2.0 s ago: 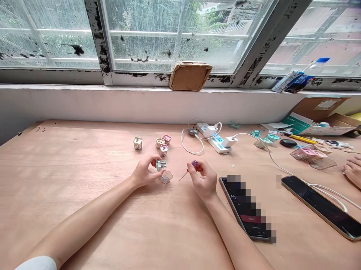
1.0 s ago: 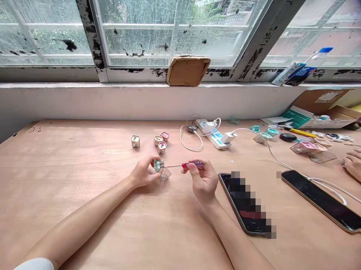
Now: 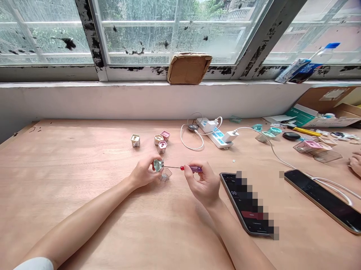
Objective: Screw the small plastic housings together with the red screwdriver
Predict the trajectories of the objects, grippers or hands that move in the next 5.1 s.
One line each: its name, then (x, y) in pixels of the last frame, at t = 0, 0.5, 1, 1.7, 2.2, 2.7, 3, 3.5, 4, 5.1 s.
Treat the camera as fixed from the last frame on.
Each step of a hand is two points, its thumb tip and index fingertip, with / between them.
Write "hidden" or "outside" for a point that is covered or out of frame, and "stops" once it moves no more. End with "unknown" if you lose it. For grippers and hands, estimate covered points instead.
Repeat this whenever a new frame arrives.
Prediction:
left hand: (162, 168)/(161, 161) (161, 169)/(162, 162) (159, 167)/(161, 161) (160, 168)/(166, 158) (159, 167)/(165, 153) (160, 167)/(161, 157) (160, 167)/(164, 157) stops

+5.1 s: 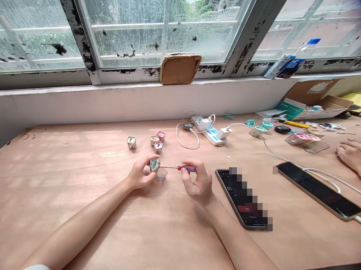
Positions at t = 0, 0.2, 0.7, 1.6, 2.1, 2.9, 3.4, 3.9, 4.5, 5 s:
right hand: (182, 167)/(181, 162) (180, 165)/(180, 163) (182, 164)/(180, 162) (182, 163)/(181, 160) (185, 162)/(182, 159) (186, 160)/(185, 157) (188, 160)/(186, 160) (185, 160)/(185, 160) (182, 159)/(184, 160) (186, 160)/(185, 157)

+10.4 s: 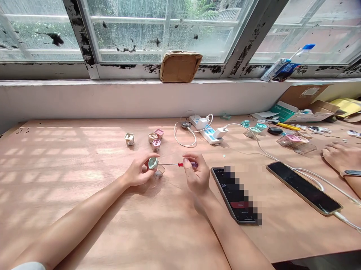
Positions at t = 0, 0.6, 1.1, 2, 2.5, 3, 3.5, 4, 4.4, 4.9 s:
red and purple screwdriver: (180, 164) (179, 164) (182, 163) (188, 162) (175, 173) (175, 173) (175, 172) stops
mint green plastic housing insert: (153, 163) (153, 164) (153, 163) (154, 162) (156, 167) (157, 169) stops
right hand: (186, 159)/(183, 158) (184, 158)/(183, 158) (185, 157)/(183, 157) (181, 158)/(179, 162) (163, 171)/(161, 165) (164, 173)/(160, 165) stops

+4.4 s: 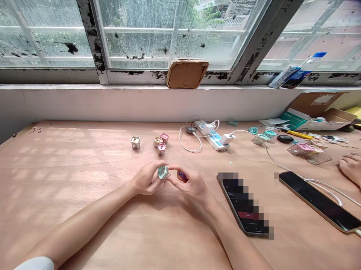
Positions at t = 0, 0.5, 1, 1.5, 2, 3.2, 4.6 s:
red and purple screwdriver: (182, 175) (182, 177) (183, 175) (184, 174) (192, 173) (186, 172) (178, 179)
right hand: (168, 177)/(166, 170) (168, 178)/(166, 171) (169, 176)/(167, 171) (170, 174)/(169, 170) (182, 169)/(177, 166) (187, 169)/(185, 171) (175, 180)/(174, 180)

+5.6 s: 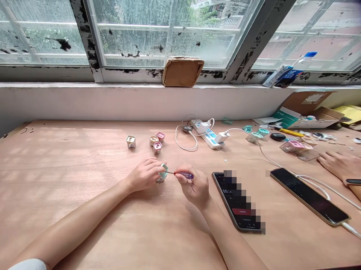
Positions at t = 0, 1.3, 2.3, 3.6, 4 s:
red and purple screwdriver: (178, 174) (172, 179) (194, 162) (185, 161) (185, 161)
mint green plastic housing insert: (164, 171) (162, 170) (158, 161) (164, 161) (163, 162)
clear plastic housing shell: (160, 178) (159, 178) (159, 176) (164, 171) (162, 173)
left hand: (160, 172)/(166, 172) (159, 170)/(165, 170) (157, 166)/(159, 166) (167, 168)/(165, 155) (168, 172)/(167, 153)
right hand: (176, 173)/(175, 175) (169, 183)/(169, 181) (201, 156)/(193, 160) (164, 170)/(164, 166) (166, 170)/(165, 163)

